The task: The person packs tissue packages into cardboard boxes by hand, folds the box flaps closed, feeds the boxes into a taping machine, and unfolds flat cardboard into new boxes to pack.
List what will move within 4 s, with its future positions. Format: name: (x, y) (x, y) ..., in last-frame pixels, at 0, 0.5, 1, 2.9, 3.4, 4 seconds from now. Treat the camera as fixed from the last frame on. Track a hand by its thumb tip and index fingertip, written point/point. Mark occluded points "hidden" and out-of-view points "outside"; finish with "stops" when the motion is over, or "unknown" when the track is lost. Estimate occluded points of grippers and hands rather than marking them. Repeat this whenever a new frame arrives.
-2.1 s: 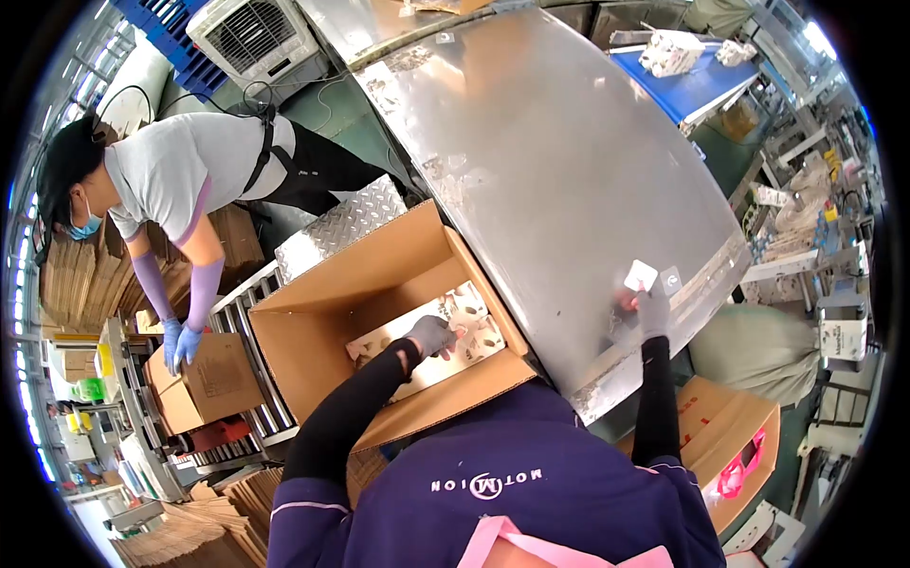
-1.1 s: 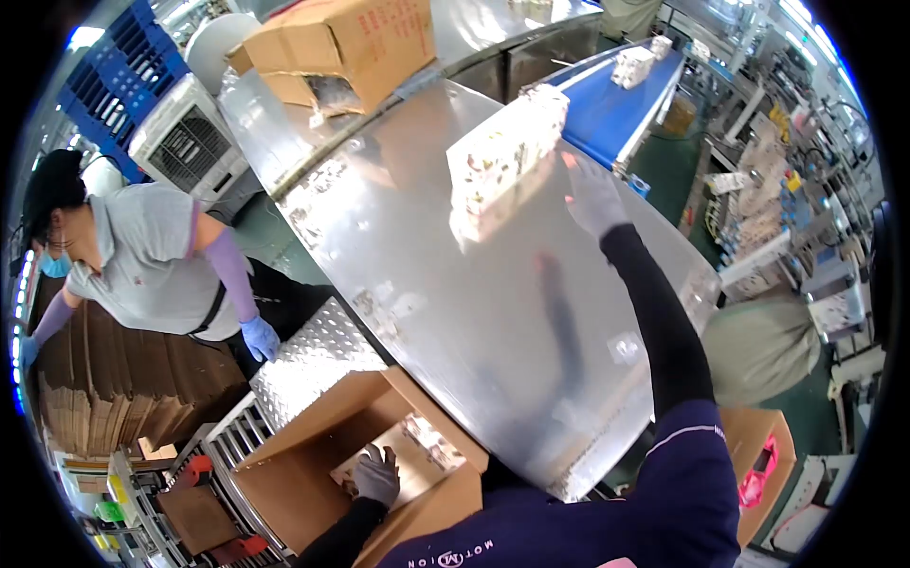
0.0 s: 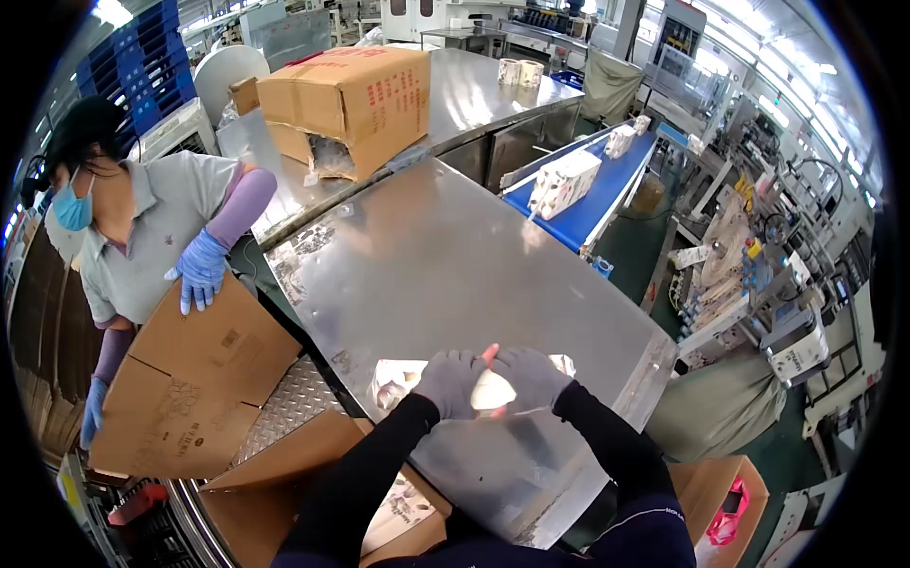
white floral tissue package: (472, 386) (474, 374) (466, 391) (360, 513) (360, 513) hidden
white floral tissue package: (564, 182) (521, 214) (480, 291) (328, 480) stops
white floral tissue package: (620, 141) (620, 141) (620, 141) (494, 231) (411, 378) (304, 556)
left hand: (475, 409)/(484, 347) (475, 397)/(477, 355) (469, 402)/(474, 365) outside/(353, 529) unknown
right hand: (498, 403)/(497, 371) (535, 222)/(529, 194) (469, 304)/(472, 251) (468, 240)/(468, 217) unknown

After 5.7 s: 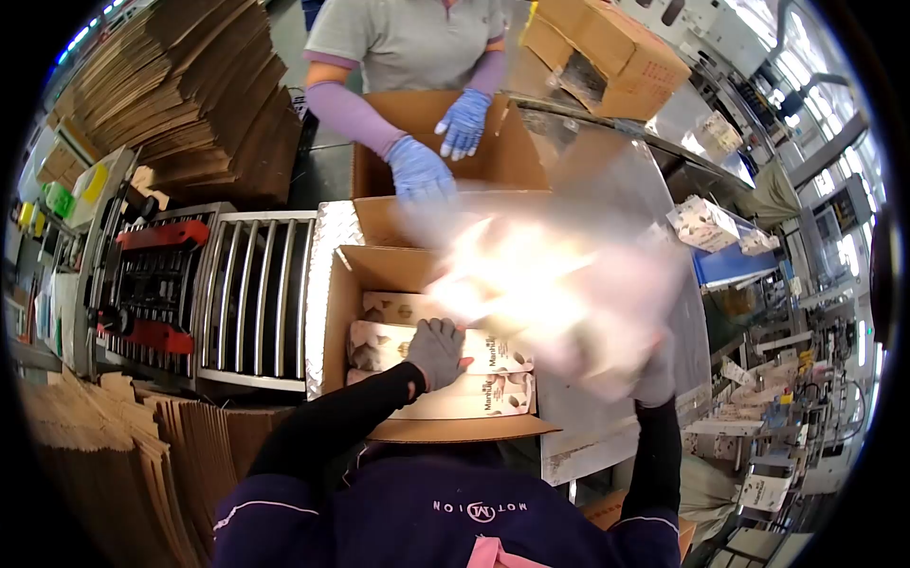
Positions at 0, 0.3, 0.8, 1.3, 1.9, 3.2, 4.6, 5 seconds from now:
brown cardboard box: (434, 344) (434, 344) (390, 325) (290, 318) (271, 333) (127, 263) (84, 411) hidden
white floral tissue package: (441, 348) (430, 355) (381, 340) (381, 340) hidden hidden hidden hidden
white floral tissue package: (547, 291) (425, 307) (385, 295) (385, 295) hidden hidden hidden hidden
left hand: (470, 361)/(462, 332) (438, 376)/(429, 341) (265, 309)/(267, 299) (272, 333)/(261, 335) (239, 264)/(232, 256) (161, 244)/(152, 236) unknown
right hand: (632, 335)/(615, 290) (455, 334)/(443, 292) (515, 327)/(510, 331) (295, 385)/(302, 329) (342, 317)/(373, 292) (182, 235)/(180, 236) (447, 416)/(444, 409) (403, 495)/(396, 490)

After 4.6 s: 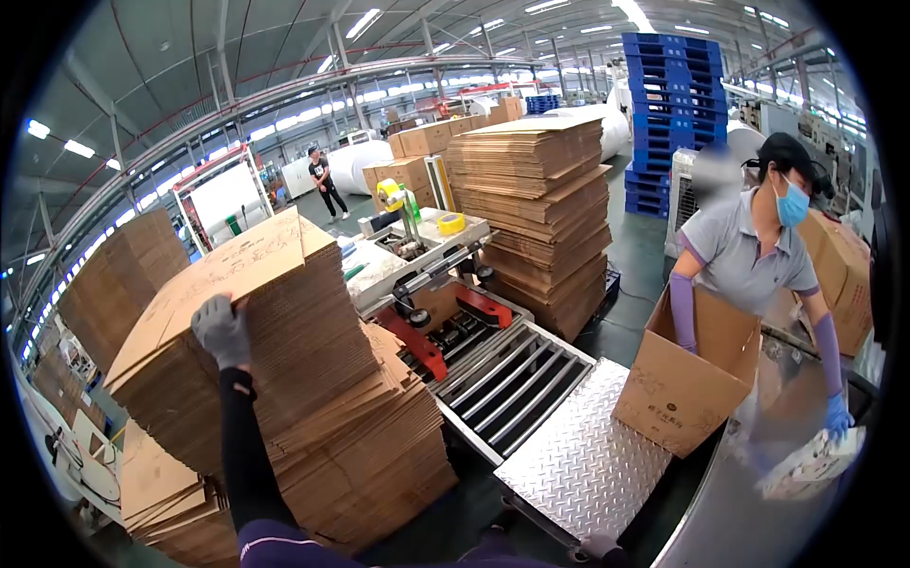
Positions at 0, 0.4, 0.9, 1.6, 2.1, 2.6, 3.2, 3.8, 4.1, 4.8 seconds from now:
brown cardboard box: (213, 291) (340, 333) (576, 447) (594, 411) (623, 431) (642, 451) (630, 466) (538, 400) (579, 410) (643, 422)
left hand: (249, 292)/(235, 288) (466, 366)/(448, 371) (531, 408)/(530, 403) (582, 359)/(577, 331) (599, 376)/(596, 381) (631, 462)/(636, 454) (632, 466)/(647, 437) (495, 354)/(492, 376) unknown
right hand: (580, 545)/(581, 542) (590, 476)/(607, 449) (688, 496)/(701, 492) (709, 447)/(728, 442) (651, 522)/(677, 489) outside/(619, 541) (697, 512)/(720, 515) (637, 459)/(666, 444) unknown

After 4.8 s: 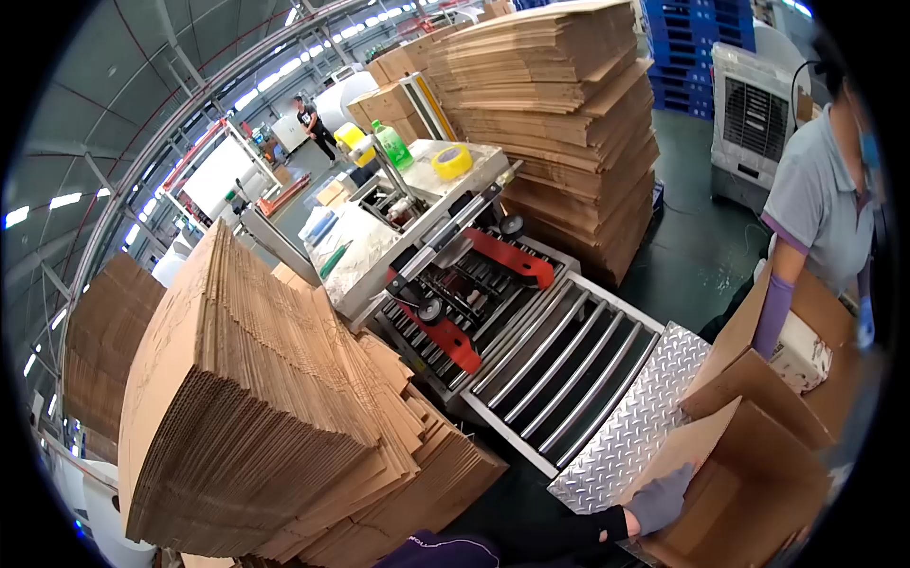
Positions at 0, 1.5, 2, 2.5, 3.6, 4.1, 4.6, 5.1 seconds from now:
brown cardboard box: (732, 497) (724, 528) (727, 526) (734, 533) (747, 534) stops
left hand: (675, 492)/(689, 460) (679, 507)/(684, 494) (680, 509)/(667, 502) (688, 524)/(684, 499) (697, 530)/(690, 502) unknown

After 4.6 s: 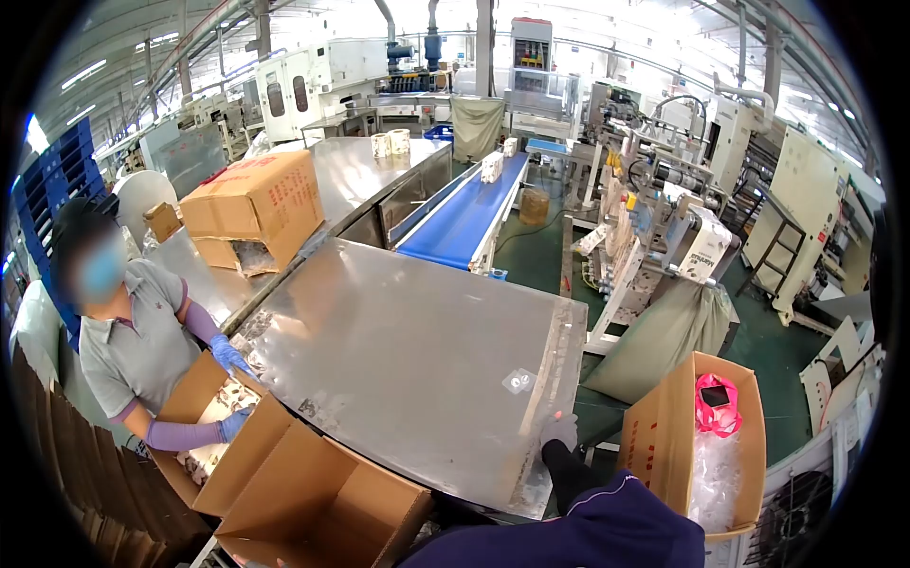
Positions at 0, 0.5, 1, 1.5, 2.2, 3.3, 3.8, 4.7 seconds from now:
right hand: (558, 412)/(566, 422) (558, 412)/(566, 422) (561, 410)/(568, 422) (561, 410)/(567, 421) (561, 410)/(566, 422) (561, 409)/(566, 421) (561, 409)/(566, 420) (512, 379)/(532, 360)

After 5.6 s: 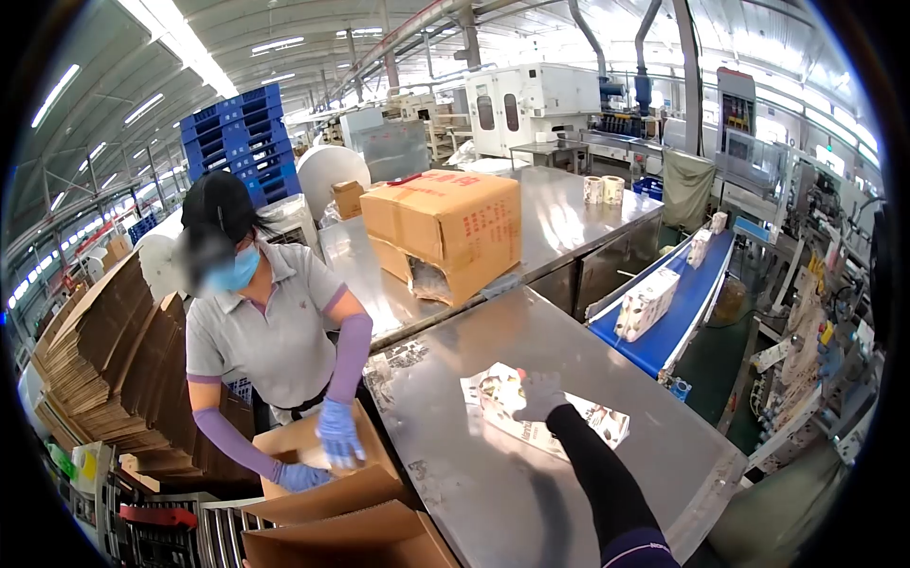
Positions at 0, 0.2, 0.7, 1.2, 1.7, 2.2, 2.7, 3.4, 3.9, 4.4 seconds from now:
white floral tissue package: (547, 409) (479, 484) (372, 552) (502, 502) hidden outside hidden hidden hidden hidden
white floral tissue package: (647, 302) (647, 302) (647, 302) (540, 401) (528, 450) outside outside outside stops
white floral tissue package: (698, 247) (698, 247) (698, 247) (698, 247) (698, 247) (698, 247) (698, 247) (567, 366) (525, 497) (497, 543)
left hand: outside/(246, 563) (324, 566)/(296, 533) (532, 522)/(531, 471) (523, 507)/(536, 469) outside outside outside outside outside (512, 551)/(505, 506)
right hand: (516, 417)/(524, 370) (556, 447)/(573, 401) (557, 472)/(549, 454) (498, 409)/(511, 372) (570, 478)/(592, 445) outside outside (538, 364)/(543, 349) (531, 491)/(525, 452) (578, 477)/(585, 464)

